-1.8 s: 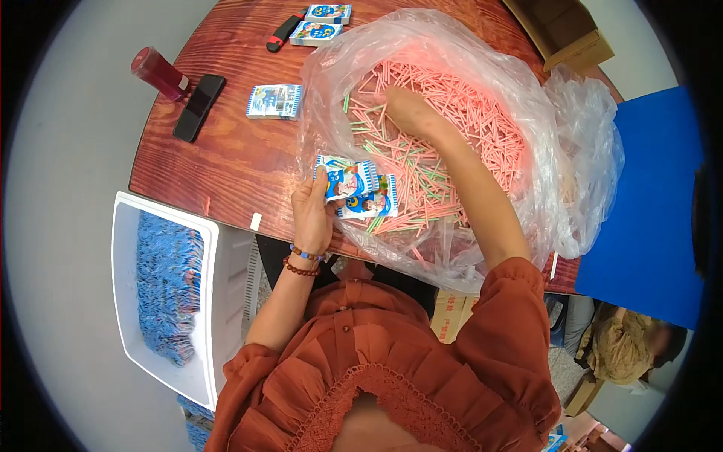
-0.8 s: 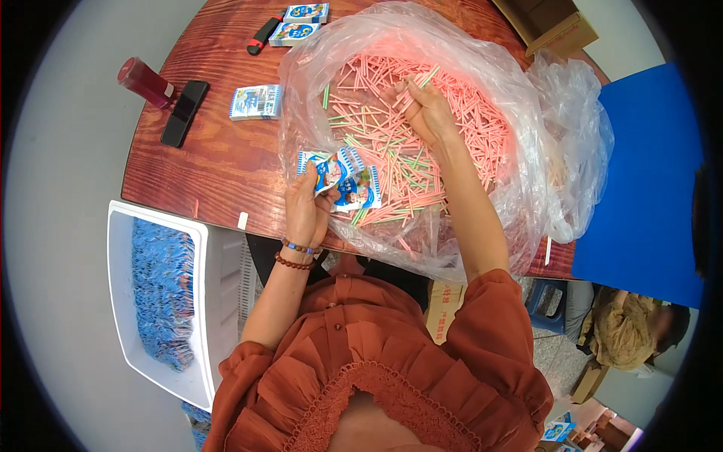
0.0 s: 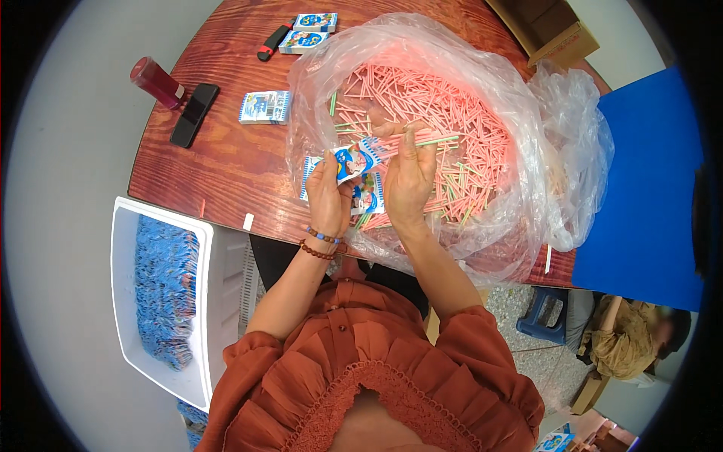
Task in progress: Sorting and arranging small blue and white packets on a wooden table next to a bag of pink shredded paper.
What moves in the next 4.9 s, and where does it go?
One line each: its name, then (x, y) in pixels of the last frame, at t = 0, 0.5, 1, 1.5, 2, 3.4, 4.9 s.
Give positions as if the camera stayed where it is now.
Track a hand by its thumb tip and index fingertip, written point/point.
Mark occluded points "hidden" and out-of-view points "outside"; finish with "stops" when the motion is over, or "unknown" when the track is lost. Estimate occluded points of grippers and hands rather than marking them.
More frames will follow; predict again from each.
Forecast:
blue and white packet: (352, 160) (361, 156) (340, 151) (335, 156) (346, 155) (290, 142) (264, 129)
blue and white packet: (366, 194) (366, 194) (366, 194) (366, 194) (366, 194) (366, 194) (360, 174)
few pink straws: hidden hidden hidden (391, 127) (368, 139) hidden hidden
left hand: (328, 152)/(346, 154) (336, 150)/(355, 150) (317, 149)/(335, 145) (312, 155)/(328, 149) (320, 154)/(337, 149) (267, 153)/(281, 138) (332, 176)/(328, 168)
right hand: (412, 133)/(404, 126) (394, 136)/(386, 123) (409, 118)/(402, 113) (398, 128)/(399, 128) (381, 135)/(381, 132) (299, 134)/(302, 130) (378, 165)/(372, 161)

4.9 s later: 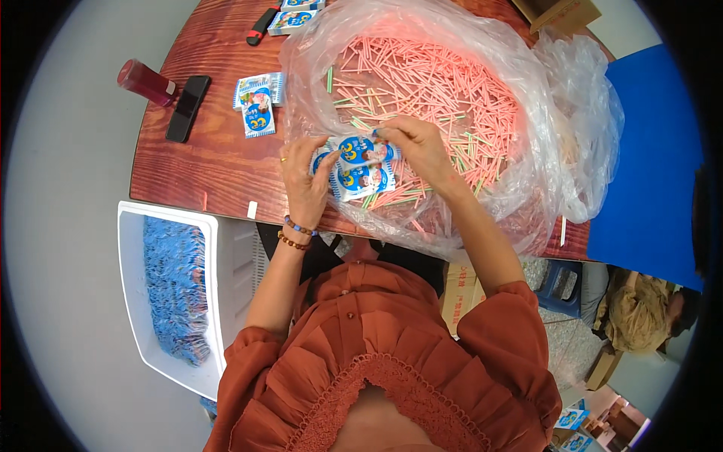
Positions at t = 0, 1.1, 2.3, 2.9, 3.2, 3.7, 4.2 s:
blue and white packet: (365, 150) (351, 149) (351, 170) (350, 170) (349, 170) (356, 170) (366, 150)
bunch of pink straws: hidden hidden hidden hidden hidden (498, 95) (467, 102)
left hand: (335, 154)/(330, 147) (319, 138)/(331, 147) (320, 146)/(336, 151) (323, 147)/(340, 151) (322, 148)/(339, 153) (326, 149)/(342, 155) (342, 134)/(360, 140)
right hand: (383, 139)/(377, 136) (394, 132)/(389, 129) (526, 116)/(524, 112) (507, 112)/(509, 105) (506, 105)/(508, 108) (493, 89)/(486, 87) (479, 87)/(474, 87)

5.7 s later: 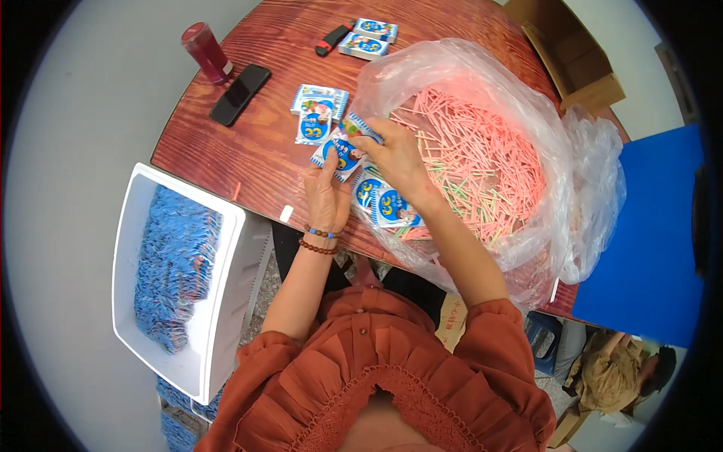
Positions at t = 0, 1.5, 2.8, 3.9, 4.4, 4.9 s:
blue and white packet: (346, 148) (313, 129) stops
blue and white packet: (396, 208) (392, 186) (392, 186) (378, 185) stops
left hand: (328, 149)/(339, 140) (390, 181)/(390, 178) (381, 171)/(393, 179) (371, 176)/(378, 181) stops
right hand: (355, 141)/(357, 133) (418, 185)/(416, 187) (412, 210)/(414, 189) (517, 179)/(521, 176) (521, 173)/(523, 175) (512, 163)/(507, 161)

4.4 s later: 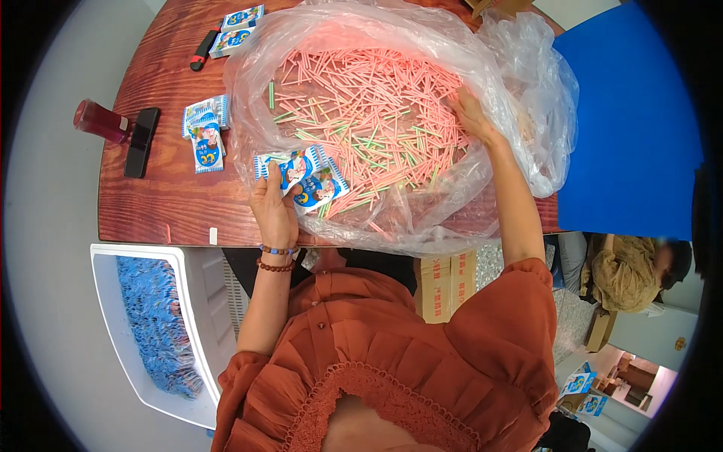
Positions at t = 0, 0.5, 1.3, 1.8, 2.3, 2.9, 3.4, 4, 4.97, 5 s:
blue and white packet: (297, 168) (300, 168) (314, 150) (304, 152) (302, 145) (276, 133) (249, 145) (214, 150) stops
bunch of pink straws: hidden (439, 94) (378, 111) (360, 127) (328, 124) hidden hidden hidden hidden hidden
left hand: (271, 166)/(283, 167) (273, 165)/(285, 164) (283, 150)/(300, 154) (276, 153)/(291, 150) (276, 148)/(291, 142) (257, 139)/(268, 125) (238, 152)/(233, 130) (213, 153)/(215, 150) (251, 163)/(230, 150) (267, 167)/(247, 153)
right hand: (452, 98)/(455, 100) (433, 92)/(426, 91) (404, 93)/(397, 94) (374, 118)/(364, 112) (343, 110)/(328, 106) (363, 79)/(343, 69) (254, 131)/(252, 133) (394, 115)/(401, 112) (321, 163)/(326, 160) (322, 163)/(326, 159)

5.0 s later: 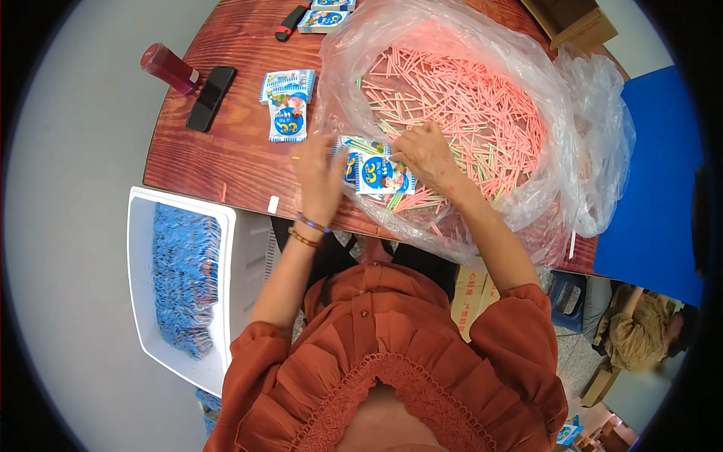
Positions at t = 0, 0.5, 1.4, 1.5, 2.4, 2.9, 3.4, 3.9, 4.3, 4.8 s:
blue and white packet: (385, 175) (387, 164) (379, 158) (383, 158) (391, 164) stops
left hand: (341, 150)/(323, 131) (370, 160)/(358, 141) (361, 149)/(364, 144) (366, 148)/(369, 146) (365, 147)/(377, 153) stops
right hand: (395, 158)/(399, 155) (403, 153)/(405, 151) (392, 153)/(390, 153) (395, 156)/(395, 158) (417, 176)/(415, 165) (502, 137)/(512, 133) (501, 144)/(502, 130) (505, 123)/(499, 119) (492, 118)/(484, 115) (497, 112)/(487, 107)

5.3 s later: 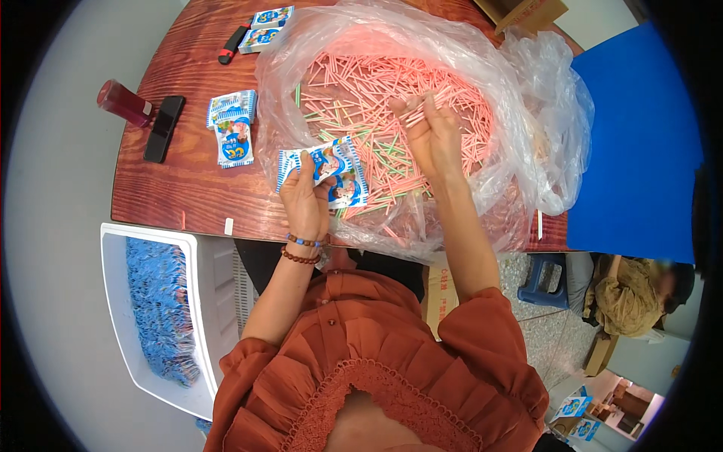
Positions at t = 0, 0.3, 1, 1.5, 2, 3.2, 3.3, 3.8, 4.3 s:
blue and white packet: (329, 162) (316, 163) (326, 166) (328, 156) (319, 156) (344, 124) (341, 121) (321, 126) (322, 134)
bunch of pink straws: (424, 108) (445, 92) (450, 105) (418, 103) (368, 127) hidden hidden hidden hidden
left hand: (302, 157)/(316, 162) (292, 161)/(304, 161) (299, 161)/(312, 163) (300, 152)/(317, 158) (294, 152)/(310, 150) (319, 129)/(336, 121) (318, 127)/(336, 119) (294, 131)/(313, 125) (298, 141)/(311, 134)
right hand: (433, 97)/(420, 103) (430, 97)/(426, 107) (445, 109)/(445, 106) (414, 96)/(405, 98) (362, 119)/(349, 116) (426, 97)/(396, 76) (427, 108)/(400, 90) (381, 149)/(377, 146) (365, 126)/(364, 100)

